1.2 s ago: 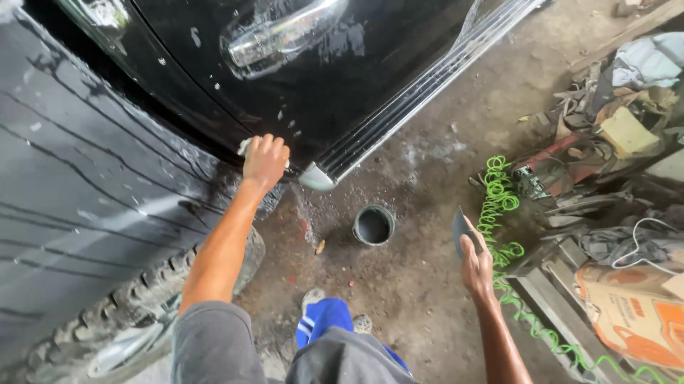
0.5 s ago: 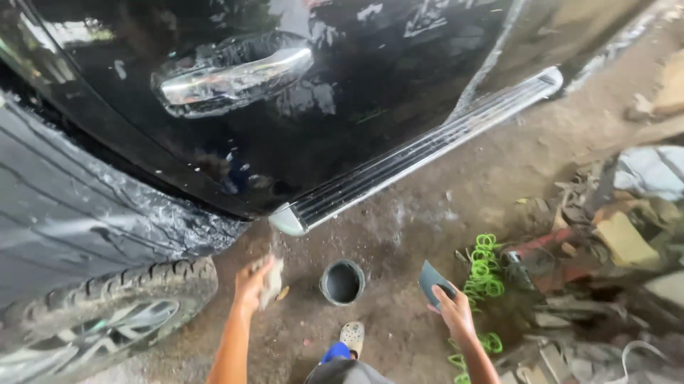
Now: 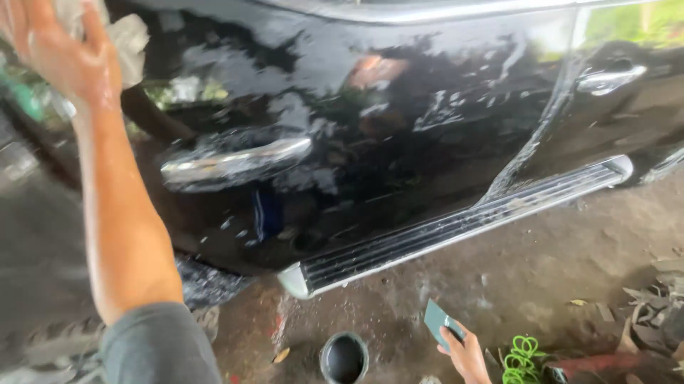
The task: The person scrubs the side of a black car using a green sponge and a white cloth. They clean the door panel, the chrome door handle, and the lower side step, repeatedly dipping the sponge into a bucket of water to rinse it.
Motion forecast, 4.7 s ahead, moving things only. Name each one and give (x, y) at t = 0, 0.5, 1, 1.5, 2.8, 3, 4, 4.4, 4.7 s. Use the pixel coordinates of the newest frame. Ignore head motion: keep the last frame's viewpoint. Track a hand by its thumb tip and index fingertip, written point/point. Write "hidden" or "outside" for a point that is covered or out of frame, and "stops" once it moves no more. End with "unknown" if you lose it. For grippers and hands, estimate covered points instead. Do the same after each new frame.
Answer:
white cloth: (112, 43) (415, 33) (524, 87) (335, 93) (543, 65) (495, 101) (343, 176) (519, 116) (468, 169)
flat green sponge pad: (440, 323) (465, 284) (490, 312) (418, 288) (479, 315) (480, 303) (416, 317) (473, 324) (476, 318)
left hand: (92, 12)/outside (438, 58)/(437, 29) (512, 114)/(521, 97) (326, 136)/(344, 109) (535, 101)/(545, 75) (480, 129)/(481, 121) (369, 188)/(363, 166) (527, 135)/(534, 118) (450, 188)/(444, 187)
right hand: (445, 326)/(443, 318) (473, 291)/(467, 286) (493, 315)/(490, 311) (424, 291)/(420, 286) (485, 320)/(479, 316) (488, 308)/(483, 304) (423, 321)/(418, 318) (478, 329)/(473, 325) (483, 325)/(476, 322)

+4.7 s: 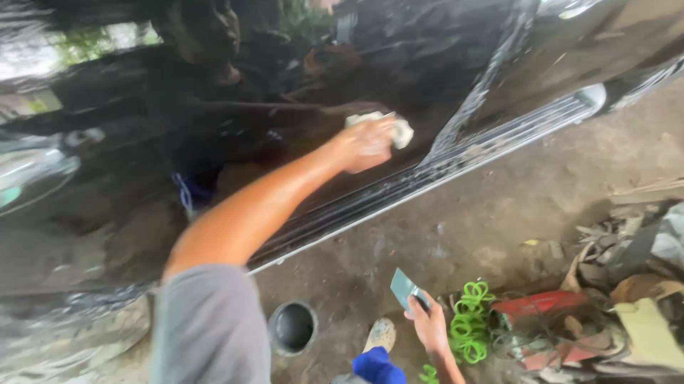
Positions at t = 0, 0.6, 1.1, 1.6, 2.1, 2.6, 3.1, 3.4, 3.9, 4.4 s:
white cloth: (385, 128) (62, 280) (317, 182) (427, 142) (221, 246) (160, 294) (208, 251) outside outside (184, 280)
flat green sponge pad: (406, 290) (285, 320) (353, 295) (432, 287) (373, 295) (281, 341) (318, 307) (289, 318) (258, 318) (285, 319)
left hand: (366, 153)/(357, 154) (61, 306)/(90, 281) (332, 194)/(339, 175) (434, 164)/(434, 161) (231, 272)/(231, 266) (190, 311)/(189, 309) (197, 274)/(201, 262) outside outside (190, 279)/(192, 261)
right hand: (411, 298)/(407, 293) (291, 324)/(293, 321) (358, 301)/(353, 296) (436, 293)/(431, 290) (377, 301)/(374, 297) (287, 346)/(284, 340) (321, 313)/(321, 310) (292, 323)/(293, 317) (263, 322)/(264, 317) (289, 322)/(290, 317)

